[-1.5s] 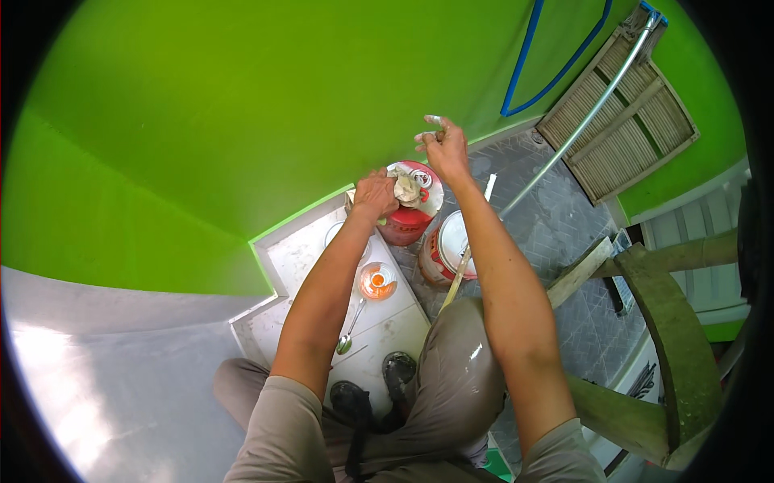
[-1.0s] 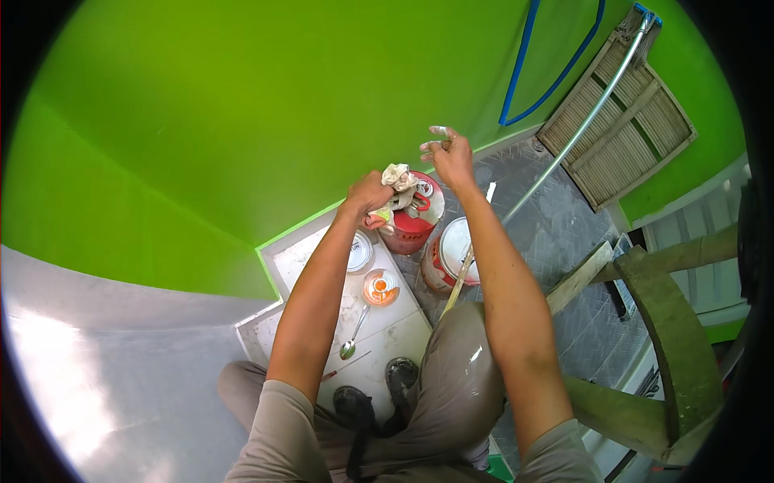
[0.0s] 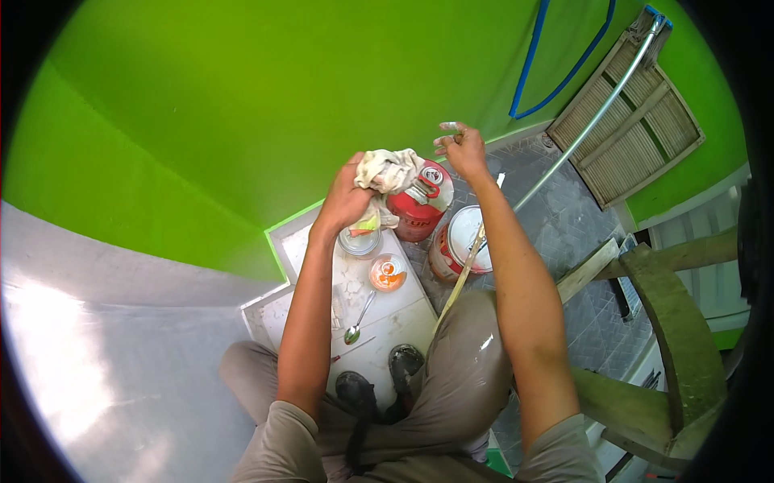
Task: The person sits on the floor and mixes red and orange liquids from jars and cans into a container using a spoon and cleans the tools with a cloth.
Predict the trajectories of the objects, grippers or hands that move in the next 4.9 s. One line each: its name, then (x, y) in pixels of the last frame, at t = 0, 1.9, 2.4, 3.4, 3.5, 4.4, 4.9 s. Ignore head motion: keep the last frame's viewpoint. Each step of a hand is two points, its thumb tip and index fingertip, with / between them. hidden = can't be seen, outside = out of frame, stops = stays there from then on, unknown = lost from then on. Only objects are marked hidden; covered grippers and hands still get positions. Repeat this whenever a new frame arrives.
stained white cloth rag: (385, 179) (315, 271) stops
clear plastic bottle with orange contents: (387, 273) (390, 277) (374, 271) (353, 228) (353, 228) (393, 268) (405, 264)
left hand: (379, 185)/(380, 165) (403, 288)/(371, 268) (391, 279)/(354, 258) (377, 246)/(325, 227) (378, 247)/(326, 228) (405, 281)/(371, 258) (418, 276)/(389, 255)
right hand: (442, 137)/(439, 126) (411, 183)/(418, 187) (413, 184)/(422, 190) (411, 174)/(429, 179) (411, 176)/(430, 181) (417, 173)/(436, 176) (417, 173)/(434, 181)

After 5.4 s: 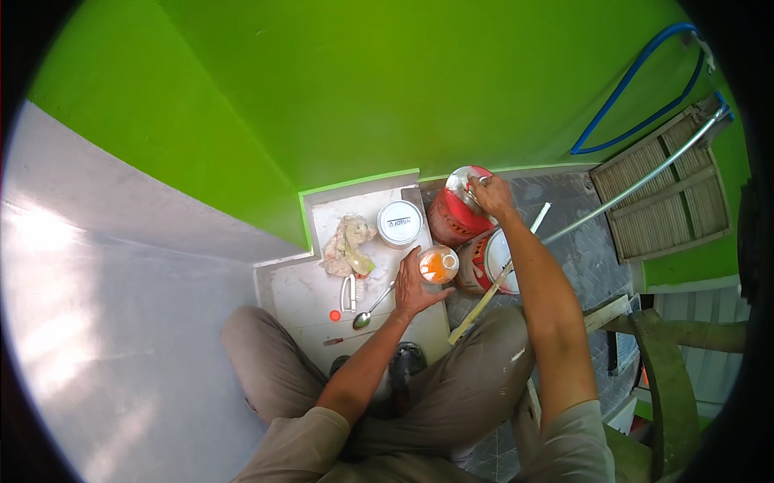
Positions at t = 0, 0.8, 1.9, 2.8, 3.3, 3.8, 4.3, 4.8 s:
clear plastic bottle with orange contents: (438, 264) (437, 265) (439, 262) (409, 233) stops
small paint can with white lid: (399, 223) (370, 215) (349, 206) stops
left hand: (445, 286)/(420, 254) (387, 228)/(351, 203) (448, 280)/(427, 244) (424, 254)/(381, 240) (471, 236)/(441, 214) (480, 243)/(431, 215) (477, 243)/(428, 214) (472, 245)/(431, 217)
right hand: (470, 176)/(483, 189) (469, 179)/(484, 186) (464, 184)/(481, 186) (467, 199)/(484, 185) (475, 202)/(487, 190) (468, 209)/(475, 198) (461, 209)/(469, 196) (457, 212)/(464, 199)

